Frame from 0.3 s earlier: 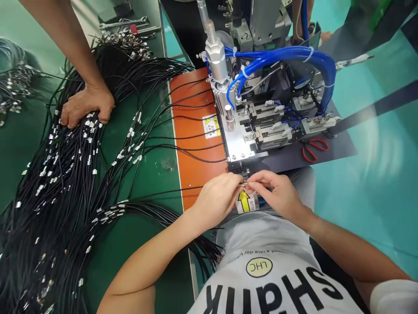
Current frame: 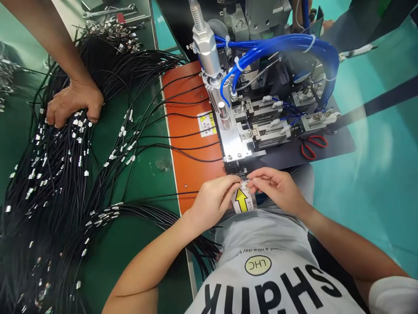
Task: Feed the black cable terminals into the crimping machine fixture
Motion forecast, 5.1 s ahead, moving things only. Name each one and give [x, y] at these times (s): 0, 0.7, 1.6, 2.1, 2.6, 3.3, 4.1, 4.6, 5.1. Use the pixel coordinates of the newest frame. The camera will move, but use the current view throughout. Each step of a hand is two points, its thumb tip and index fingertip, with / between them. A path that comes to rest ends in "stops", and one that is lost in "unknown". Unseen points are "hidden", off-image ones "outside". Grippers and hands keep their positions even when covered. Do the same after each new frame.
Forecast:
black cable with metal terminal: [171, 194] [174, 197] [172, 205] [177, 206] [178, 205] [181, 205] [186, 186] [190, 183] [190, 184]
left hand: [238, 187]/[242, 185] [238, 191]/[241, 188] [236, 187]/[236, 186] [238, 184]/[238, 184] [237, 183]/[235, 183] [241, 184]/[240, 186] [230, 177]/[238, 172] stops
right hand: [252, 181]/[248, 178] [249, 184]/[248, 183] [240, 190]/[240, 193] [242, 187]/[242, 191] [241, 187]/[240, 190] [243, 180]/[242, 183] [246, 167]/[249, 170] stops

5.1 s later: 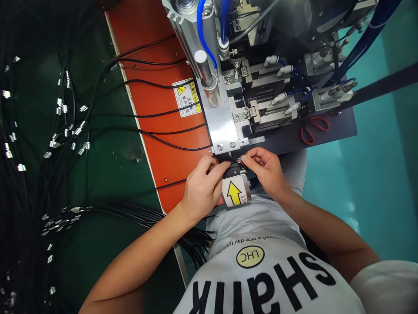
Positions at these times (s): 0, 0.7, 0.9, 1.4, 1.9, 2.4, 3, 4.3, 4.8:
black cable with metal terminal: [166, 186] [166, 185] [167, 185] [166, 184] [165, 184] [165, 185] [166, 185] [151, 190] [116, 193]
left hand: [220, 173]/[231, 165] [220, 172]/[231, 165] [220, 172]/[230, 165] [222, 173]/[233, 165] [224, 173]/[233, 164] [224, 173]/[234, 164] [222, 173]/[234, 165] [204, 197]/[203, 175] [166, 190]/[166, 167]
right hand: [242, 158]/[245, 161] [242, 158]/[245, 162] [242, 158]/[245, 162] [242, 158]/[245, 162] [245, 158]/[246, 161] [246, 164]/[245, 165] [241, 158]/[243, 160] [260, 153]/[250, 160] [270, 174]/[265, 171]

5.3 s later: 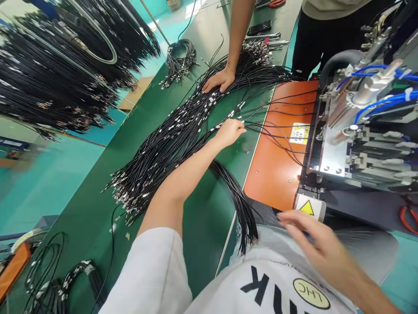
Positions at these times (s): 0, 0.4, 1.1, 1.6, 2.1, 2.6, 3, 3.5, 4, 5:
black cable with metal terminal: hidden hidden hidden [207, 150] [225, 158] [247, 147] [242, 155] [275, 157] [271, 153] [284, 157]
small curved bundle of black cables: [214, 166] [202, 161] [201, 153] stops
left hand: [247, 131]/[244, 135] [217, 151]/[208, 130] [208, 137]/[208, 128] [208, 151]/[211, 151] [226, 154]/[226, 156] [247, 139]/[243, 142] [249, 145]/[243, 152] [272, 143]/[267, 149] [305, 193]/[310, 190] [328, 199]/[328, 200]
right hand: [293, 234]/[283, 223] [238, 235]/[241, 212] [201, 222]/[207, 229] [225, 208]/[233, 210] [224, 206]/[227, 192] [244, 187]/[245, 184] [224, 203]/[223, 190] [308, 199]/[300, 198] [326, 210]/[329, 194] [354, 203]/[349, 201]

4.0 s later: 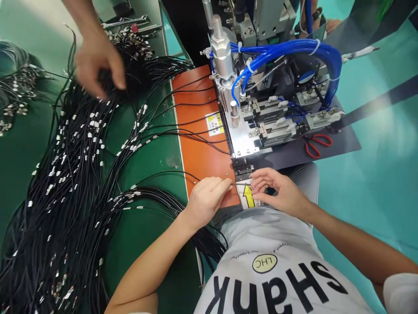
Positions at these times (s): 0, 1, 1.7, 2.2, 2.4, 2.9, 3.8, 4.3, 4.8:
black cable with metal terminal: [178, 172] [190, 170] [193, 174] [194, 178] [194, 180] [193, 190] [193, 187] [193, 183] [195, 179]
left hand: [231, 190]/[234, 185] [248, 186]/[250, 186] [250, 185]/[250, 186] [251, 185]/[249, 186] [251, 186]/[253, 179] [251, 185]/[249, 185] [253, 182]/[250, 183] [251, 185]/[250, 183] [257, 179]/[255, 180]
right hand: [252, 197]/[250, 178] [265, 179]/[263, 178] [258, 183]/[257, 183] [253, 184]/[253, 183] [251, 183]/[253, 185] [249, 189]/[252, 188] [254, 182]/[253, 182] [257, 180]/[257, 183] [258, 177]/[259, 181]

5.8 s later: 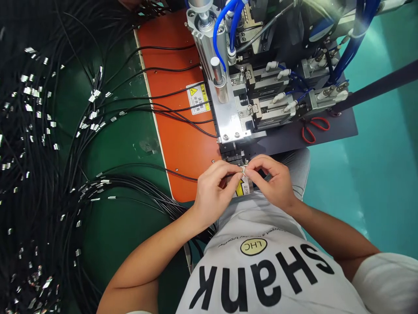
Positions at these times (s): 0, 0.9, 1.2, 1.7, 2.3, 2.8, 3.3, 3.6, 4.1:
black cable with metal terminal: [167, 169] [172, 156] stops
left hand: [241, 176]/[242, 174] [228, 157]/[236, 153] stops
right hand: [248, 170]/[248, 174] [243, 149]/[246, 152] stops

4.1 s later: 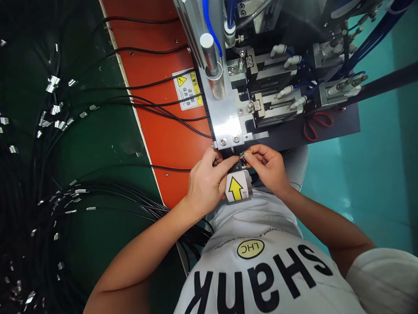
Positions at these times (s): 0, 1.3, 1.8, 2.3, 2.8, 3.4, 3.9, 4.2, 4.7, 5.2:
right hand: [245, 155]/[247, 156] [244, 154]/[246, 157] [244, 155]/[247, 157] [244, 155]/[246, 156] [247, 155]/[247, 156] [254, 159]/[247, 154] [251, 163]/[243, 154] [248, 157]/[246, 157] [244, 153]/[246, 155] [243, 153]/[245, 155]

